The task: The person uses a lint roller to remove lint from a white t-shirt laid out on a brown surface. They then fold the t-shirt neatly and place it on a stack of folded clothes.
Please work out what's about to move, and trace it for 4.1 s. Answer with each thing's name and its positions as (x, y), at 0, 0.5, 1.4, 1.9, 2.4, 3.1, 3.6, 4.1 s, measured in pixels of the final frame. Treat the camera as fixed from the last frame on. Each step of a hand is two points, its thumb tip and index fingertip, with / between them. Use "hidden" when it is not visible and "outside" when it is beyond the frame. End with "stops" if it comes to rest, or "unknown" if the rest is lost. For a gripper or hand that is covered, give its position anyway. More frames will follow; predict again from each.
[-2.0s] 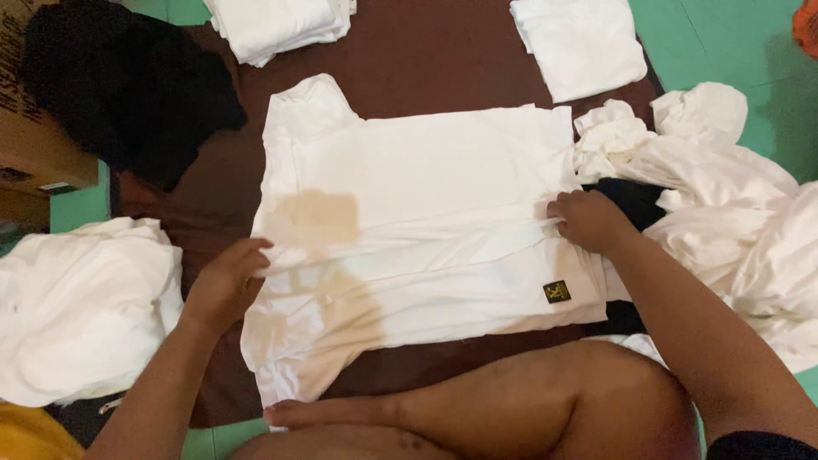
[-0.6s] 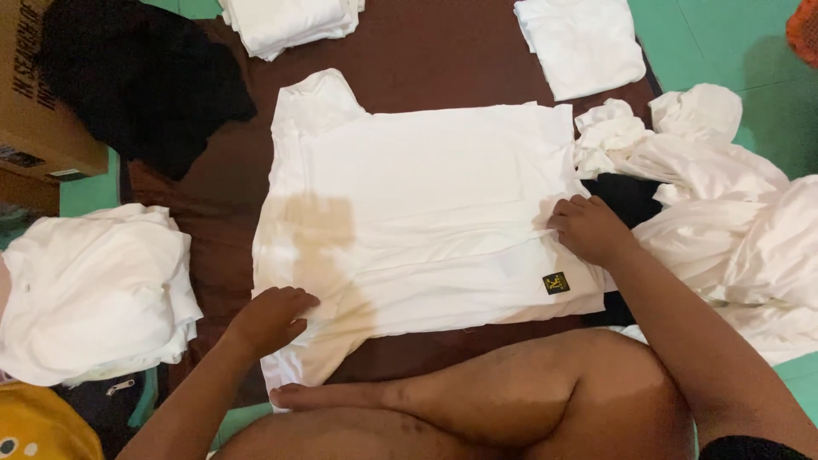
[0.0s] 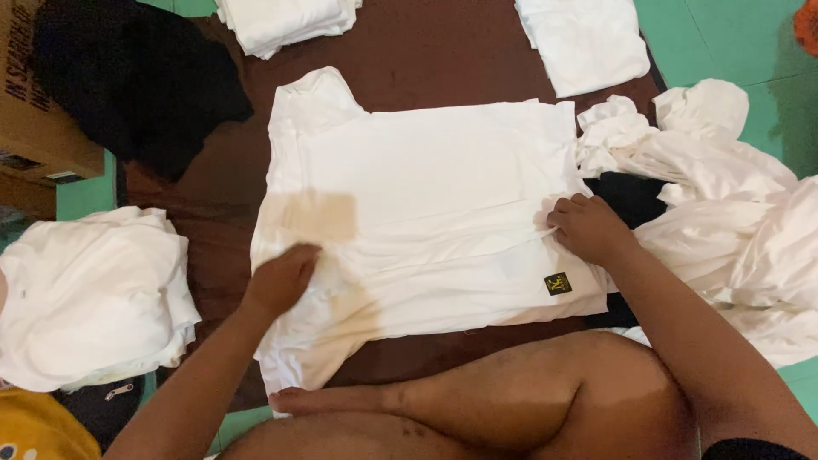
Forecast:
white t-shirt with black and yellow label: (419, 268) (419, 267) (412, 267) (412, 262) (412, 264) (412, 260) (414, 261) (409, 250)
left hand: (315, 262)/(318, 251) (305, 242)/(296, 235) (286, 249)/(269, 260) (260, 238)/(250, 244) (270, 239)/(257, 226) (282, 252)/(263, 229) (270, 246)/(264, 259) (253, 237)/(247, 244)
right hand: (558, 229)/(555, 226) (560, 239)/(557, 234) (533, 218)/(540, 202) (555, 215)/(558, 207) (558, 216)/(558, 210) (562, 224)/(565, 211) (559, 226)/(562, 220) (559, 205)/(562, 201)

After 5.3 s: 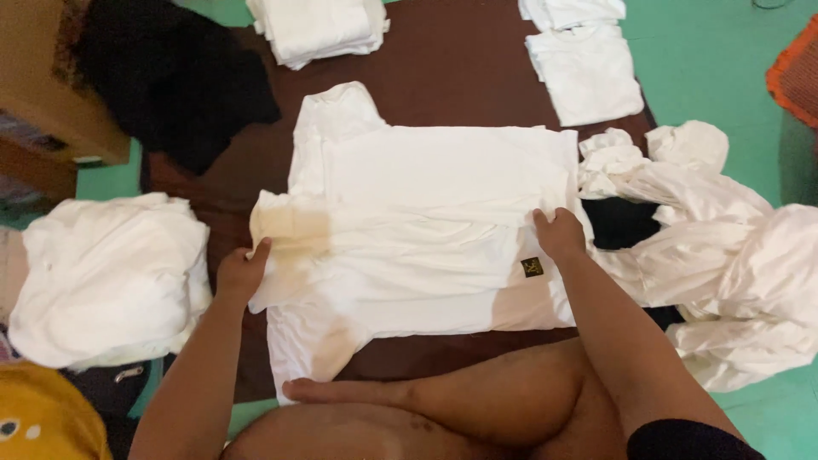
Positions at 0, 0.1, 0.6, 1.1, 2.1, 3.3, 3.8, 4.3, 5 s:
left hand: (271, 241)/(254, 260) (279, 249)/(257, 269) (279, 274)/(264, 283) (274, 249)/(254, 255) (321, 249)/(312, 234) (304, 318)/(307, 316) (296, 297)/(301, 284) (305, 222)/(289, 208) (337, 291)/(327, 245)
right hand: (536, 207)/(559, 211) (540, 210)/(556, 212) (562, 205)/(572, 209) (554, 209)/(561, 213) (540, 214)/(536, 213) (558, 229)/(555, 223) (560, 236)/(555, 232) (553, 238)/(553, 231) (457, 256)/(463, 219)

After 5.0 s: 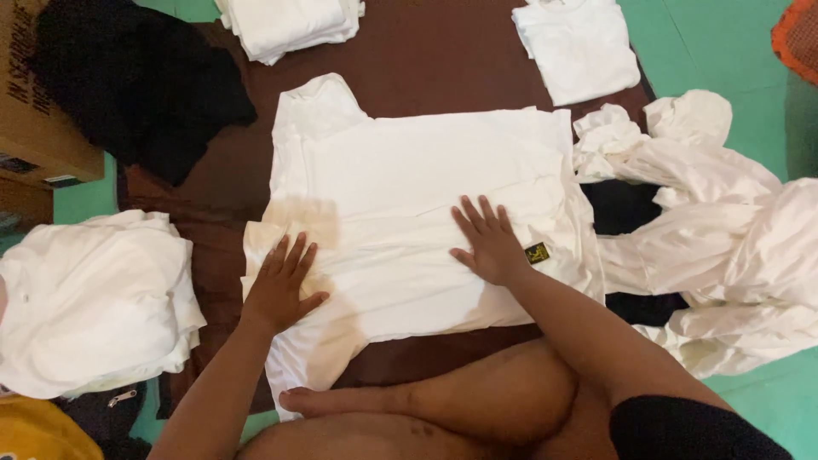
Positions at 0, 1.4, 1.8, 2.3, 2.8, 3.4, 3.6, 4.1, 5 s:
white t-shirt with black and yellow label: (403, 253) (402, 257) (403, 257) (391, 261) (382, 265) (364, 268) stops
left hand: (328, 295)/(314, 248) (508, 265)/(499, 227) (535, 218)/(511, 206) (499, 221)/(476, 222) (507, 249)/(480, 246) (452, 277)/(439, 265) (448, 280)/(415, 270) (433, 291)/(417, 280) (453, 291)/(443, 254)
right hand: (449, 251)/(453, 211) (546, 208)/(559, 204) (523, 195)/(536, 186) (508, 215)/(496, 218) (488, 207)/(485, 201) (450, 198)/(447, 194) (438, 212)/(432, 195) (434, 221)/(430, 201) (464, 245)/(473, 244)

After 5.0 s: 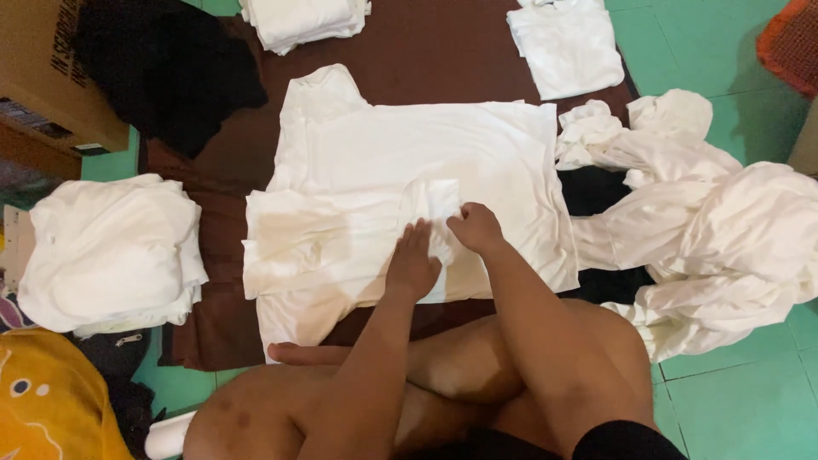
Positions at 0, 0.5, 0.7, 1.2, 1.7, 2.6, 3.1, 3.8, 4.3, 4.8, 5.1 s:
white t-shirt with black and yellow label: (351, 238) (328, 239) (328, 240) (310, 239) (307, 238) (222, 206) (386, 236) (401, 265) (400, 256) (406, 241) (407, 242)
left hand: (435, 259)/(429, 226) (404, 217)/(389, 225) (400, 219)/(382, 219) (275, 237)/(265, 238) (267, 239)/(248, 231) (212, 202)/(249, 218) (310, 198)/(361, 224) (373, 238)/(343, 237) (375, 227)/(363, 211) (369, 229)/(346, 225) (372, 231)/(351, 225)
right hand: (450, 222)/(459, 223) (395, 251)/(399, 240) (409, 234)/(407, 227) (400, 234)/(403, 229) (342, 235)/(361, 242) (230, 250)/(234, 247) (400, 294)/(401, 278) (435, 234)/(447, 230) (418, 216)/(423, 210) (441, 214)/(459, 202) (440, 227)/(453, 223)

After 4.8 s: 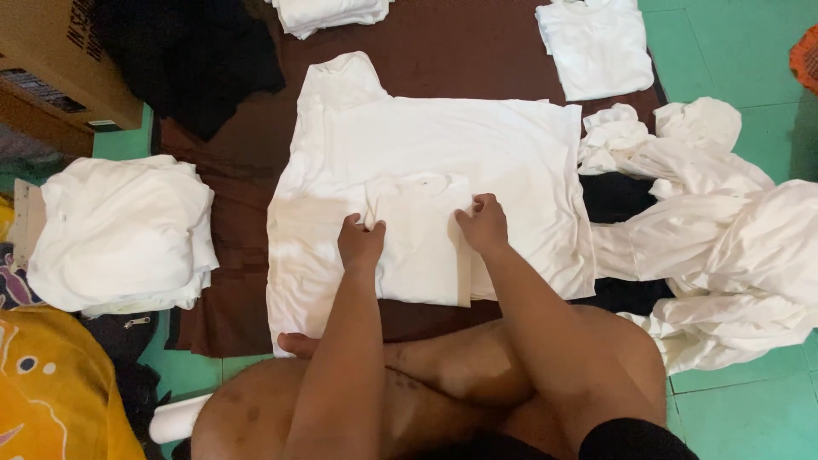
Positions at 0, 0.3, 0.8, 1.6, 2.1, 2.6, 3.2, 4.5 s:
white t-shirt with black and yellow label: (419, 239) (420, 240) (413, 237) (420, 231) (431, 226) (506, 167) (596, 53) (596, 53)
left hand: (384, 225)/(359, 219) (387, 227)/(365, 220) (368, 226)/(363, 223) (406, 216)/(391, 221) (425, 208)/(402, 215) (492, 155)/(462, 147) (519, 55)/(480, 56) (282, 300)/(253, 286)
right hand: (458, 214)/(477, 202) (456, 226)/(468, 223) (459, 226)/(465, 229) (456, 201)/(456, 201) (454, 199)/(462, 202) (537, 129)/(559, 120) (588, 78)/(611, 62) (560, 244)/(593, 217)

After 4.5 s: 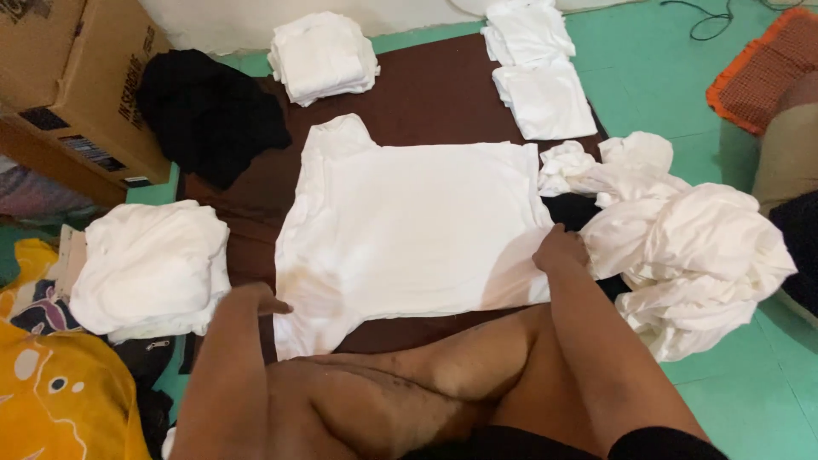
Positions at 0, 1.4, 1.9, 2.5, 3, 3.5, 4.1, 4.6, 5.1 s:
white lint roller: (169, 443) (169, 443) (169, 443) (226, 391) (344, 235) (408, 283) (474, 263) (483, 254) (476, 248)
left hand: (292, 312)/(265, 303) (336, 288)/(336, 273) (201, 409)/(188, 410) (220, 430)/(202, 405) (357, 256)/(326, 229) (417, 257)/(386, 262) (388, 318)/(357, 260) (382, 324)/(357, 263) (393, 266)/(361, 240)
right hand: (536, 255)/(563, 231) (460, 315)/(455, 308) (472, 296)/(471, 302) (452, 306)/(432, 272) (428, 287)/(427, 274) (433, 295)/(426, 275) (501, 273)/(504, 258) (503, 267)/(514, 256) (461, 245)/(495, 245)

